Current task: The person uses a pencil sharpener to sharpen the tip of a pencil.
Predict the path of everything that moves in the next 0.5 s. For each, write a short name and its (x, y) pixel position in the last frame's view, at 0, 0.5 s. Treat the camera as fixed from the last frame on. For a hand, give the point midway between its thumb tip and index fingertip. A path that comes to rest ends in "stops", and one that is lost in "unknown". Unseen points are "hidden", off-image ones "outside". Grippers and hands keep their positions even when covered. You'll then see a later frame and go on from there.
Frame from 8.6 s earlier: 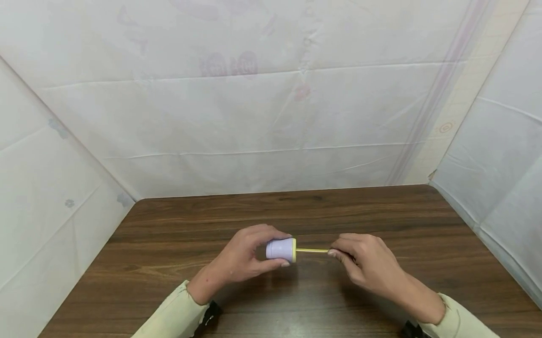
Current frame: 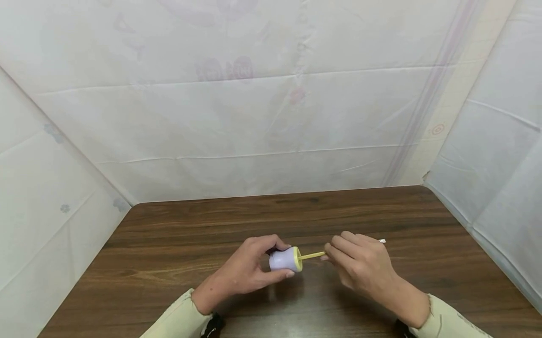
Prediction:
right hand: (318, 253) (316, 266)

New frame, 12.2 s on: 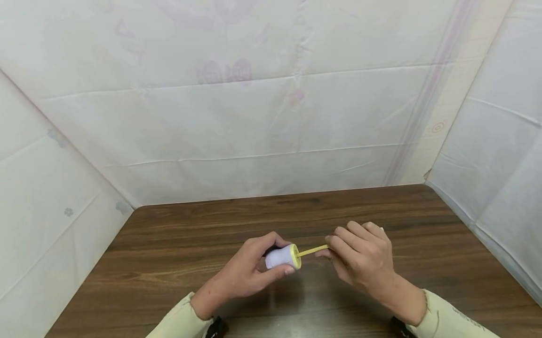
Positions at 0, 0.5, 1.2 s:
lavender pencil sharpener with yellow lid: (283, 257) (285, 260) (290, 269)
yellow pencil: (322, 248) (313, 256) (313, 266)
left hand: (284, 262) (287, 266) (291, 273)
right hand: (318, 246) (318, 262) (322, 277)

